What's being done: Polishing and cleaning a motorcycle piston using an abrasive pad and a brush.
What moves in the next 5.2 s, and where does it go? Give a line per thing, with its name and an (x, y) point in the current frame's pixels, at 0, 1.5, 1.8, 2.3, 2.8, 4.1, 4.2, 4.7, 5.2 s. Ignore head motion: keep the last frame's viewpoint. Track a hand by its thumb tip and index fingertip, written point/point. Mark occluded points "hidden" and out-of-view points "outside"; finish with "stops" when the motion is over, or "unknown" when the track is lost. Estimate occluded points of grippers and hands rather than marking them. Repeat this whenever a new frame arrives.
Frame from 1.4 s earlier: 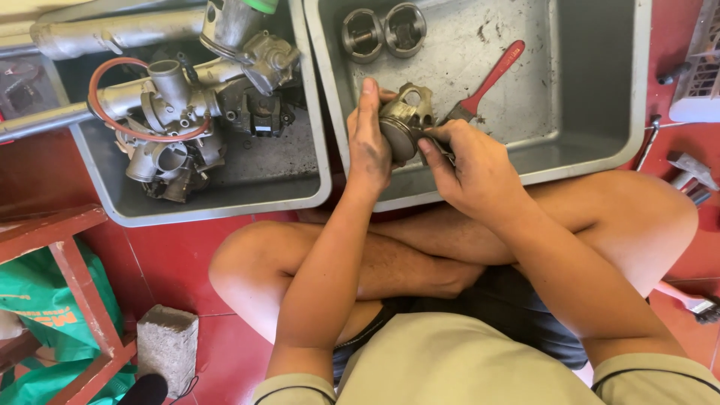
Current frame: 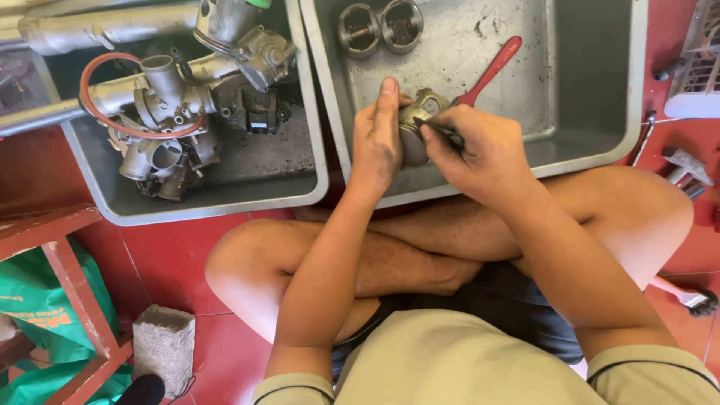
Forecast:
tarnished metal piston: (417, 125) (422, 131) (418, 124) (402, 119) (412, 124) (416, 120) (422, 120) (418, 124) (418, 125)
dark gray abrasive pad: (447, 135) (447, 135) (446, 141) (435, 149) (440, 146) (449, 140) (448, 134) (451, 145) (450, 139)
left hand: (393, 86)/(419, 108) (390, 87)/(421, 111) (379, 83)/(412, 105) (355, 80)/(390, 95) (372, 85)/(401, 102) (380, 84)/(413, 103) (387, 87)/(417, 106) (375, 92)/(412, 105) (378, 96)/(411, 109)
right hand: (422, 128)/(434, 128) (427, 130)/(436, 128) (424, 135)/(430, 130) (416, 144)/(424, 137) (419, 138)/(427, 134) (431, 133)/(438, 133) (431, 124)/(436, 127) (428, 144)/(435, 142) (429, 138)/(436, 138)

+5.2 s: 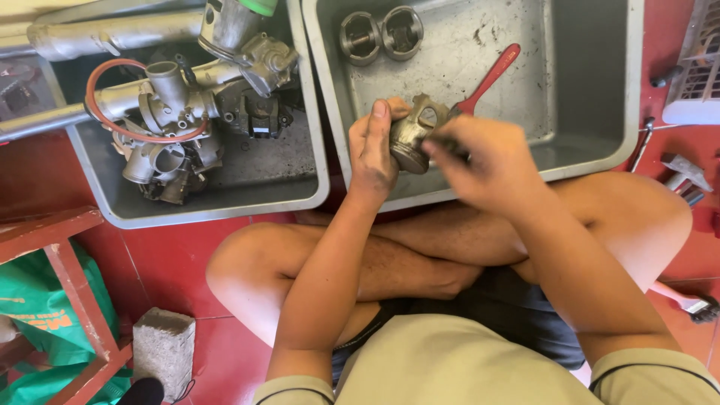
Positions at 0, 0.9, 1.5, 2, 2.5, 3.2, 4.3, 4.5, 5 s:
tarnished metal piston: (416, 132) (423, 139) (421, 143) (420, 142) (419, 140) (416, 138) (418, 139) (420, 139) (421, 150)
dark gray abrasive pad: (448, 145) (450, 140) (448, 143) (455, 159) (452, 145) (446, 153) (450, 135) (446, 139) (442, 142)
left hand: (377, 103)/(410, 116) (397, 111)/(426, 128) (385, 115)/(424, 130) (377, 117)/(417, 126) (374, 114)/(418, 125) (366, 108)/(414, 121) (380, 94)/(423, 125) (385, 97)/(422, 129) (400, 98)/(434, 129)
right hand: (428, 144)/(434, 144) (432, 145)/(439, 144) (429, 157)/(442, 156) (428, 161)/(435, 162) (429, 152)/(442, 150) (421, 159)/(437, 157) (426, 138)/(451, 140) (424, 141)/(448, 138) (426, 140)/(451, 144)

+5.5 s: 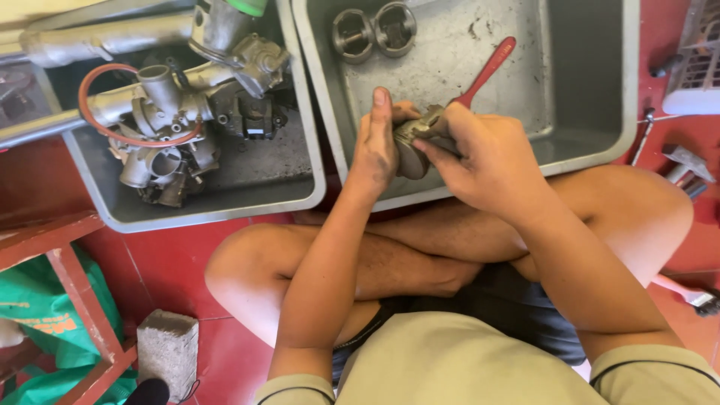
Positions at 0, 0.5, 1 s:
tarnished metal piston: (416, 139) (415, 140) (422, 156)
left hand: (380, 93)/(425, 124) (379, 93)/(426, 128) (392, 91)/(432, 141)

